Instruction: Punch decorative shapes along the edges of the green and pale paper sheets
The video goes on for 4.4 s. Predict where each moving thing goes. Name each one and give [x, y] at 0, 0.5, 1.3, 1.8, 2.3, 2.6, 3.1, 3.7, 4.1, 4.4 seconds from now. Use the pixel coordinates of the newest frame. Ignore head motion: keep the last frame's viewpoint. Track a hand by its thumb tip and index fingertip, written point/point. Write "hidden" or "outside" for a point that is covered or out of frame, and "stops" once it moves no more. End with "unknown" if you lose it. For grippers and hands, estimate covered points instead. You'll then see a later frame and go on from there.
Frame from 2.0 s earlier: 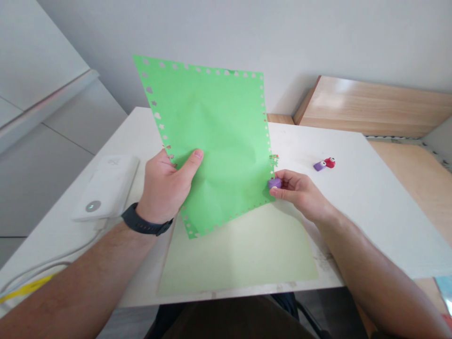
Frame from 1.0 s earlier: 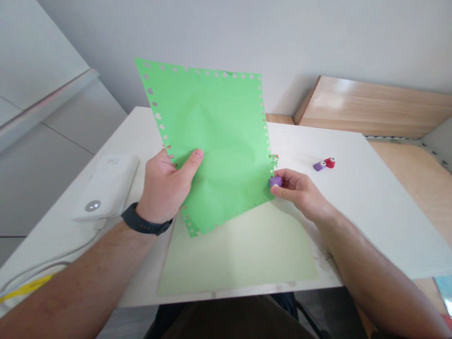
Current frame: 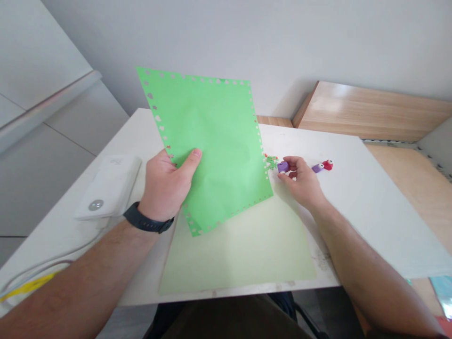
right hand: [280, 174]/[283, 160] [289, 169]/[291, 156] [296, 161]/[288, 161] [299, 159]/[290, 169] [286, 167]/[285, 162] [282, 169]/[282, 164] [287, 166]/[286, 162] [293, 161]/[289, 164] [293, 157]/[289, 172] [293, 158]/[289, 171]

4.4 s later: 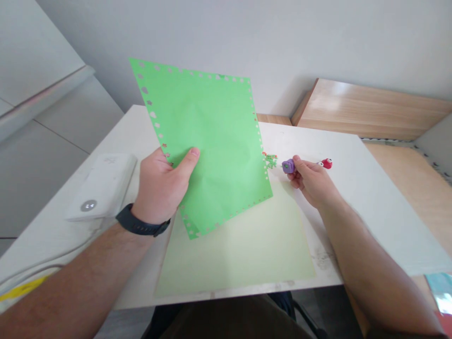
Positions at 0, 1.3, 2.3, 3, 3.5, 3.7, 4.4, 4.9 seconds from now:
right hand: [293, 156]/[288, 170] [288, 165]/[286, 164] [284, 169]/[284, 165] [281, 167]/[282, 164] [280, 168]/[281, 165] [283, 165]/[282, 163] [284, 166]/[283, 167] [282, 168]/[284, 167]

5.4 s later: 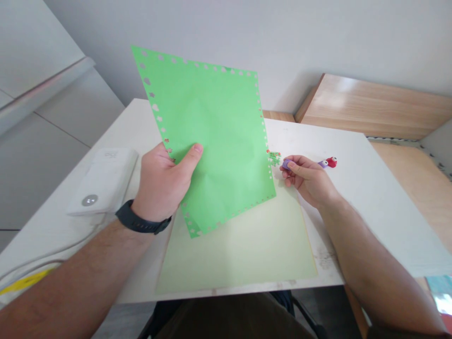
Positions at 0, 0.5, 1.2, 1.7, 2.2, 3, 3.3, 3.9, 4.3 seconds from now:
right hand: [287, 164]/[287, 163] [286, 163]/[283, 164] [292, 157]/[286, 163] [297, 154]/[288, 163] [298, 153]/[288, 163] [295, 155]/[287, 166] [293, 157]/[286, 166] [285, 166]/[287, 166] [297, 155]/[295, 161]

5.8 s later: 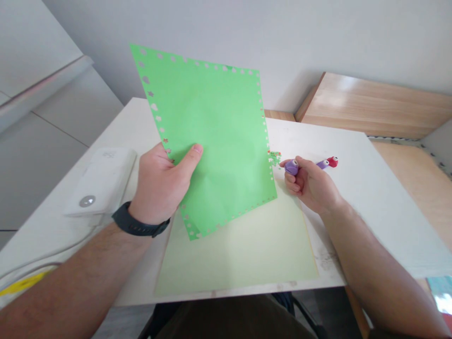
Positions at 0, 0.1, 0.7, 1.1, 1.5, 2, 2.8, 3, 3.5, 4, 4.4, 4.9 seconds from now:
purple craft punch with eyes: [292, 167] [290, 168] [290, 168] [290, 170] [297, 172] [294, 168] [286, 163] [289, 163] [286, 165] [285, 167] [284, 170] [281, 172]
right hand: [295, 158]/[285, 166] [294, 161]/[283, 167] [294, 166]/[285, 168] [291, 164]/[286, 169] [294, 165]/[293, 170] [296, 160]/[290, 167] [288, 164]/[284, 165] [288, 164]/[285, 160] [283, 168]/[285, 163] [280, 173]/[288, 167] [279, 177]/[286, 170] [277, 179]/[281, 171]

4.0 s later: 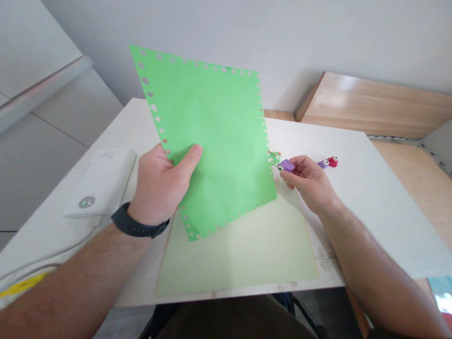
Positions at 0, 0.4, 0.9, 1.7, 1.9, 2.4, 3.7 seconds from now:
purple craft punch with eyes: [285, 167] [284, 170] [281, 172] [279, 177] [278, 179] [281, 171] [277, 176]
right hand: [280, 173]/[287, 167] [278, 177]/[286, 170] [277, 180]/[281, 171] [276, 185]/[278, 176] [276, 187]/[277, 178] [277, 178]/[284, 172] [276, 183]/[278, 174]

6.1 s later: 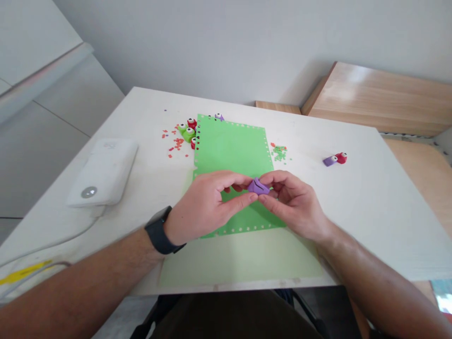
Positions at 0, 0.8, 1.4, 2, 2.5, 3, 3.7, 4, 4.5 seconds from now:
purple craft punch with eyes: [258, 187] [256, 186] [254, 186] [259, 182] [257, 182] [256, 182] [257, 183] [260, 184] [306, 162]
left hand: [257, 196]/[255, 188] [257, 193]/[256, 186] [257, 193]/[257, 187] [257, 193]/[254, 183] [253, 187]/[251, 185] [252, 187]/[249, 186] [254, 191]/[249, 190] [254, 191]/[249, 197] [218, 161]/[212, 154]
right hand: [261, 200]/[262, 184] [260, 199]/[259, 183] [258, 199]/[257, 182] [262, 194]/[266, 179] [260, 194]/[263, 180] [259, 194]/[263, 180] [261, 192]/[264, 180] [257, 198]/[260, 178] [302, 168]/[302, 161]

